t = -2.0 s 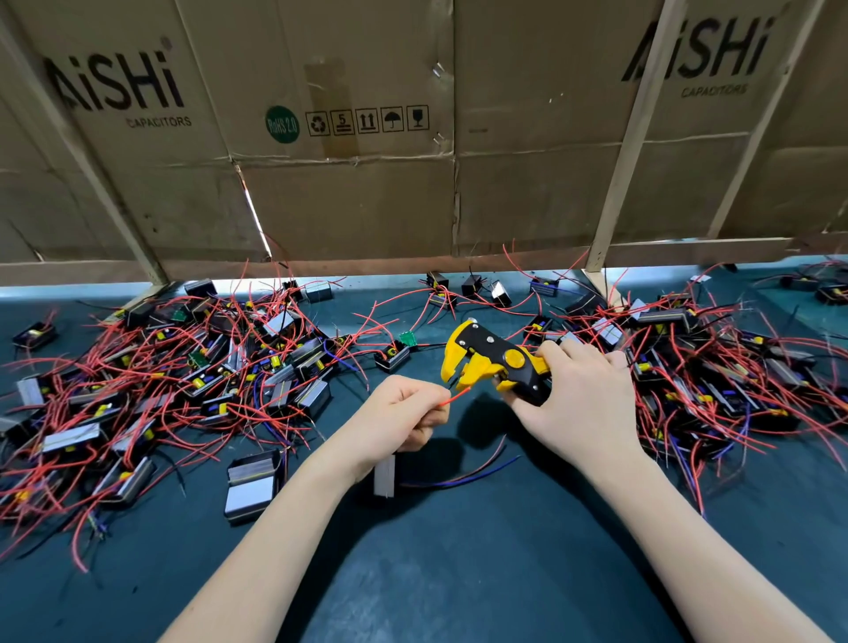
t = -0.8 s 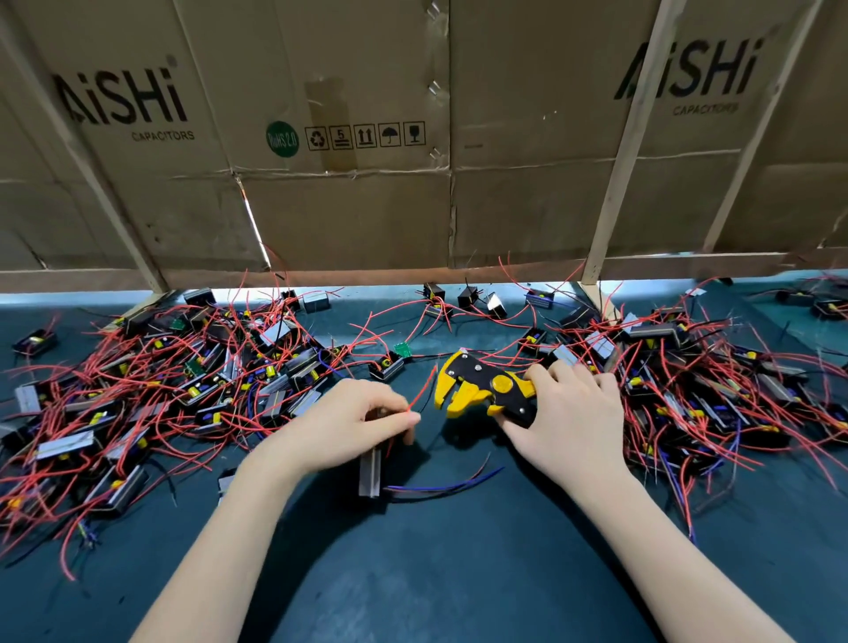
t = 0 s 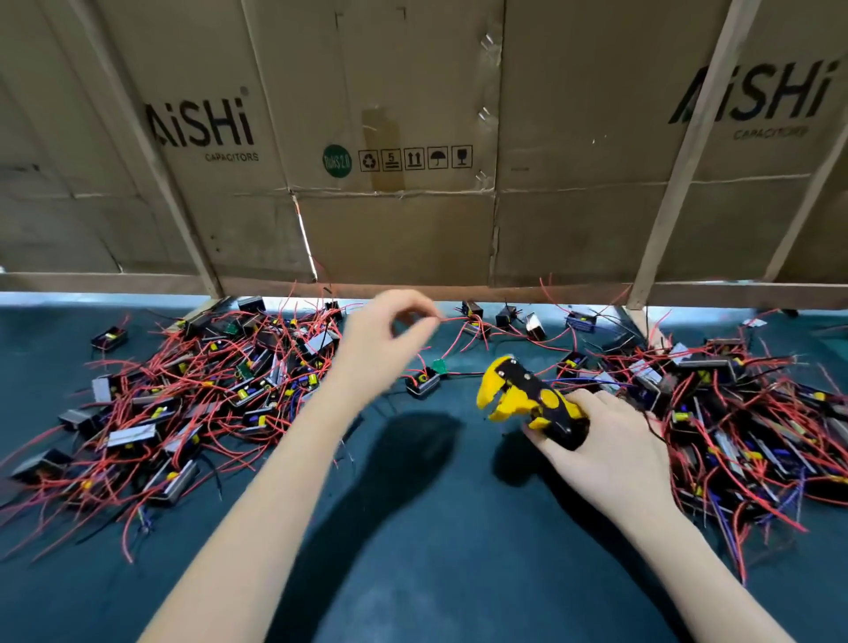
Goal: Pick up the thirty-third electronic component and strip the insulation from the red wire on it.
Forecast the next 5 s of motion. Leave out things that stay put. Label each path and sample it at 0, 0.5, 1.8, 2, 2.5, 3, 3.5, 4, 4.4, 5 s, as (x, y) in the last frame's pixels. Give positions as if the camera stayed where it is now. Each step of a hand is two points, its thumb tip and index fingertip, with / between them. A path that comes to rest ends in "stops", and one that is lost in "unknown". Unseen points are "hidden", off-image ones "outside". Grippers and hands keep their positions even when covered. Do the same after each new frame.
yellow and black wire stripper: (527, 396) (587, 371) (605, 370) (607, 373) (546, 380) (582, 375) (567, 376) (571, 378) (573, 377) (550, 380)
black component with red wires: hidden hidden (439, 462) (450, 463) (451, 461) (370, 372) (307, 394) stops
black component with red and black wires: (172, 483) (172, 483) (172, 483) (172, 483) (172, 483) (172, 483) (172, 480) (242, 409) (436, 416) (443, 453)
left hand: (415, 327)/(425, 322) (264, 356)/(272, 345) (422, 448)/(455, 439) (396, 401)/(417, 404) (456, 431)/(474, 410) (377, 382)/(381, 321) (171, 489)/(130, 467) (236, 426)/(231, 399) (451, 433)/(411, 441) (477, 464)/(479, 459)
right hand: (522, 422)/(551, 422) (556, 386)/(538, 410) (565, 380)/(548, 405) (558, 393)/(547, 406) (524, 413)/(521, 434) (546, 394)/(539, 417) (537, 401)/(531, 422) (540, 402)/(534, 422) (539, 402)/(532, 423) (529, 411)/(553, 429)

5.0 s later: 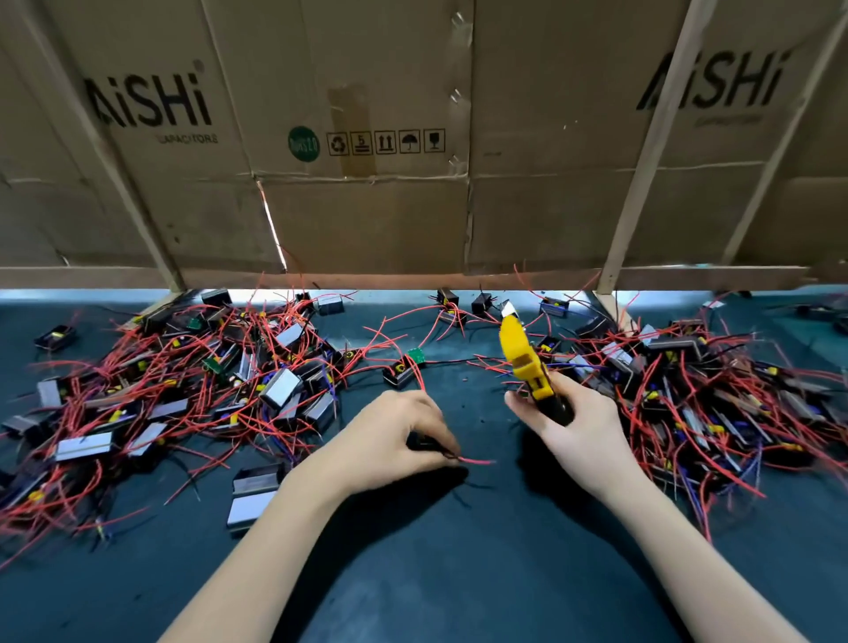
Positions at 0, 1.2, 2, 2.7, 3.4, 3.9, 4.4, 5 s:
yellow and black wire stripper: (529, 365) (511, 380) (511, 393) (507, 394) (524, 376) (501, 389) stops
black component with red and black wires: (424, 441) (422, 452) (418, 458) (416, 459) (409, 454) hidden hidden hidden
left hand: (458, 451)/(460, 446) (455, 411)/(464, 425) (451, 427)/(454, 430) (448, 426)/(448, 434) (446, 410)/(465, 428) (464, 425)/(473, 455) (461, 429)/(469, 456) (460, 432)/(468, 457)
right hand: (508, 396)/(532, 413) (522, 420)/(568, 409) (512, 413)/(559, 426) (507, 417)/(553, 428) (518, 402)/(569, 407) (510, 423)/(554, 407) (512, 428)/(557, 425) (510, 425)/(554, 415)

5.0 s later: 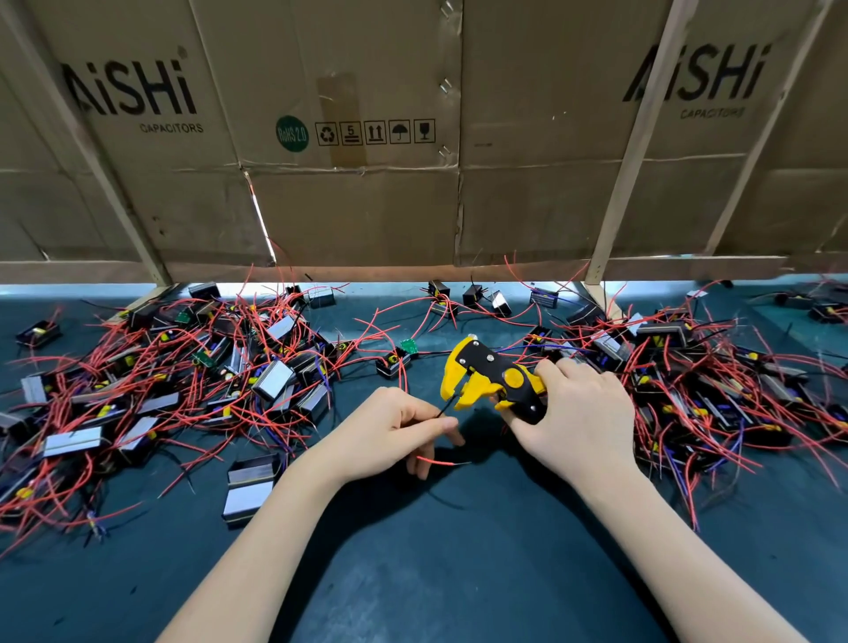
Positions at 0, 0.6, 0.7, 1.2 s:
yellow and black wire stripper: (493, 377) (489, 402) (485, 407) (470, 424)
black component with red and black wires: hidden (386, 418) (385, 417) (422, 359)
left hand: (454, 419)/(462, 444) (420, 406)/(419, 413) (410, 390)/(411, 402) (423, 340)/(433, 344)
right hand: (502, 413)/(546, 402) (485, 423)/(520, 395) (482, 426)/(514, 399) (465, 448)/(492, 416)

